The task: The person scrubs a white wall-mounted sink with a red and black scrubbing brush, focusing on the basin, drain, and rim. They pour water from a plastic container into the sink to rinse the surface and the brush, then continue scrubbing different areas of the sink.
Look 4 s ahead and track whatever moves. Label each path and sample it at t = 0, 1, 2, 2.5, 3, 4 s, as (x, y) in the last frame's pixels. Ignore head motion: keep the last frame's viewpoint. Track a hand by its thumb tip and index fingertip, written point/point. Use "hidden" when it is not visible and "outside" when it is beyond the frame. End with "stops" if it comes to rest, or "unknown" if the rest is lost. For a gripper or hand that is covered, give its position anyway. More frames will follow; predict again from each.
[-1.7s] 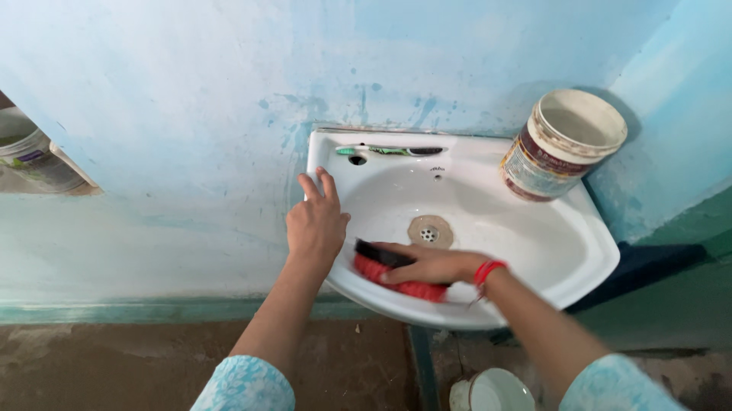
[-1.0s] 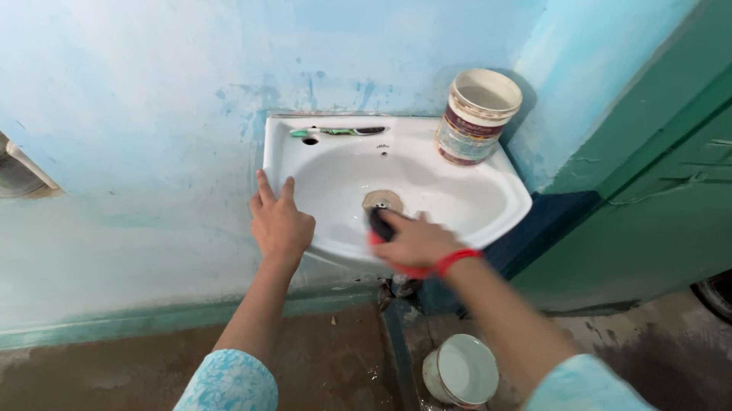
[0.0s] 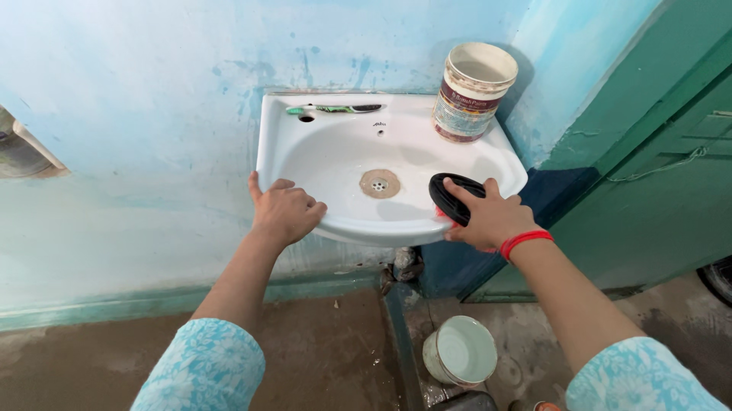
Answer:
red and black scrubbing brush: (460, 201) (456, 203) (397, 233) (408, 244) (402, 251) (457, 206)
left hand: (316, 205)/(310, 215) (316, 206)/(310, 216) (298, 227)/(331, 213) (330, 207)/(327, 214) (322, 204)/(322, 211) (336, 213)/(329, 223)
right hand: (445, 240)/(445, 183) (446, 231)/(443, 181) (419, 245)/(369, 240) (417, 276)/(379, 238) (425, 254)/(377, 262) (424, 214)/(428, 194)

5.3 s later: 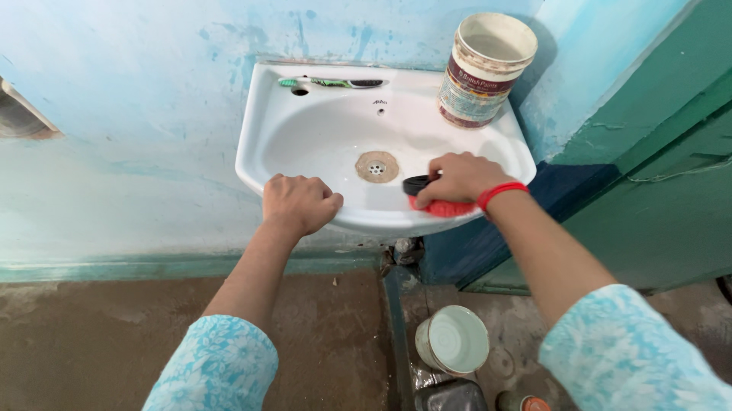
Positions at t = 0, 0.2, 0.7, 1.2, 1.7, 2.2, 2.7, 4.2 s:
red and black scrubbing brush: (441, 195) (405, 201) (407, 194) (444, 198) (419, 208) (412, 218) (477, 207) (491, 224)
left hand: (328, 200)/(323, 211) (330, 198)/(324, 208) (331, 198)/(325, 207) (332, 198)/(324, 203) (327, 191)/(318, 205) (365, 205)/(345, 210) (375, 222)/(348, 210) (346, 213)/(346, 209)
right hand: (421, 210)/(432, 188) (397, 208)/(400, 194) (402, 203)/(406, 195) (439, 211)/(441, 189) (418, 237)/(423, 198) (411, 254)/(430, 205) (465, 248)/(494, 196) (483, 204)/(466, 215)

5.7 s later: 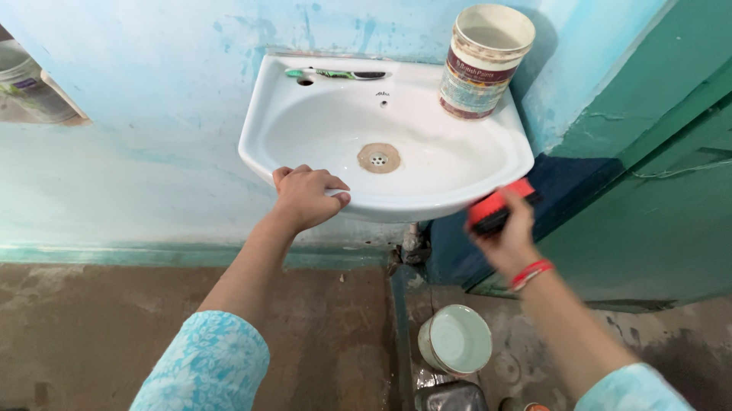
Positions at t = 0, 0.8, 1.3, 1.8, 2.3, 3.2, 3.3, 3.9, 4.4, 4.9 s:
red and black scrubbing brush: (503, 207) (390, 221) (468, 171) (466, 175) (461, 173) (317, 169) (293, 170) (281, 190) (275, 180) (277, 183)
left hand: (342, 198)/(342, 195) (342, 186)/(353, 191) (344, 184)/(350, 190) (343, 185)/(342, 191) (343, 185)/(344, 191) (274, 159)/(276, 147) (258, 155)/(258, 149) (251, 162)/(273, 162) (233, 159)/(268, 148) (246, 158)/(239, 177)
right hand: (506, 186)/(491, 192) (428, 230)/(392, 232) (447, 186)/(472, 163) (443, 187)/(464, 175) (444, 189)/(458, 176) (315, 202)/(317, 152) (305, 202)/(295, 153) (321, 170)/(337, 185) (318, 167)/(331, 180) (318, 165)/(330, 180)

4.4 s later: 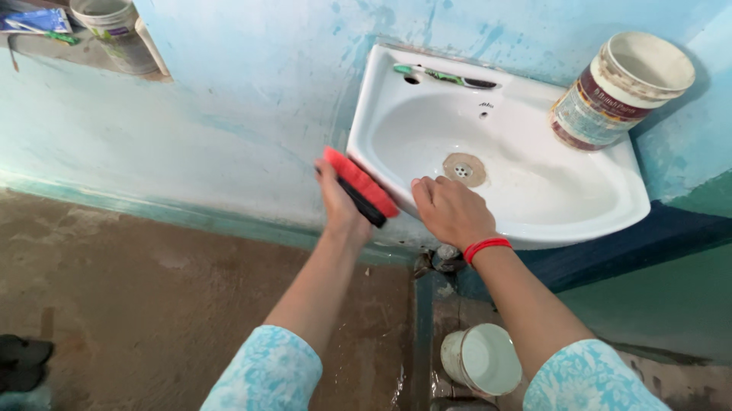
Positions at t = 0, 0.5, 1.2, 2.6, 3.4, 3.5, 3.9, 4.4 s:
red and black scrubbing brush: (359, 187) (361, 191) (363, 192) (343, 146) (351, 102) (357, 99) (359, 132) (360, 129)
left hand: (325, 161)/(354, 152) (340, 163)/(318, 177) (344, 162)/(319, 176) (366, 117)/(324, 99) (380, 84)/(349, 62) (375, 71)/(347, 56) (365, 103)/(343, 92) (369, 92)/(357, 87)
right hand: (419, 187)/(423, 200) (419, 185)/(421, 199) (418, 184)/(421, 199) (418, 184)/(421, 198) (360, 129)/(369, 150) (363, 123)/(372, 150) (369, 119)/(378, 149) (370, 123)/(379, 154)

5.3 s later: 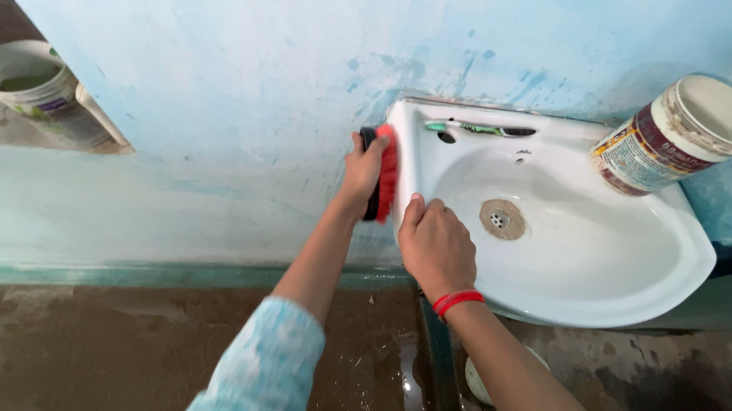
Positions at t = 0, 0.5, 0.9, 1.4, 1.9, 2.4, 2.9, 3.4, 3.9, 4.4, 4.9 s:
red and black scrubbing brush: (379, 174) (388, 150) (394, 141) (381, 155) (381, 154) (380, 153) (379, 179) (378, 218) (373, 196) (373, 175) (386, 241)
left hand: (386, 133)/(371, 133) (396, 118)/(371, 122) (402, 117)/(375, 118) (390, 119)/(362, 130) (389, 113)/(359, 127) (389, 115)/(366, 123) (386, 138)/(370, 152) (377, 174)/(372, 186) (364, 156)/(392, 161) (363, 140)/(386, 140) (368, 202)/(398, 204)
right hand: (415, 198)/(424, 228) (414, 197)/(423, 226) (413, 197)/(421, 227) (415, 200)/(424, 231) (414, 200)/(422, 231) (414, 198)/(423, 227) (416, 196)/(424, 226) (418, 193)/(418, 220) (406, 225)/(427, 239) (391, 235)/(426, 238) (414, 212)/(425, 226)

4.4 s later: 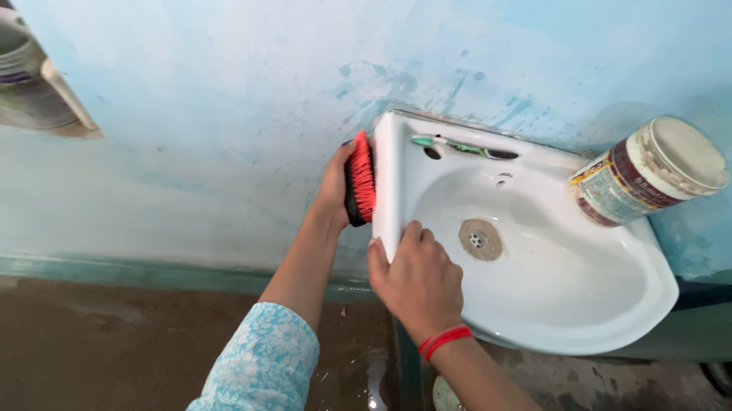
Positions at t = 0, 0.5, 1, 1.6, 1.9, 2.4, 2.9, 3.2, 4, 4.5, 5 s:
red and black scrubbing brush: (360, 180) (369, 249) (390, 269) (373, 264) (383, 272) (377, 269) (386, 269) (357, 242) (373, 245) (389, 240) (379, 224)
left hand: (354, 144)/(377, 146) (354, 207)/(384, 211) (353, 232)/(388, 220) (343, 244)/(368, 227) (347, 252)/(373, 229) (348, 258)/(363, 239) (374, 254)/(342, 249) (361, 222)/(306, 233) (414, 242)/(351, 212) (434, 251)/(420, 197) (426, 235)/(406, 183)
right hand: (374, 242)/(409, 249) (399, 221)/(410, 236) (423, 257)/(413, 241) (424, 276)/(414, 243) (439, 288)/(416, 246) (438, 289)/(417, 250) (440, 287)/(418, 248) (458, 277)/(451, 279) (506, 297)/(498, 304) (508, 298)/(500, 305) (510, 296)/(506, 305)

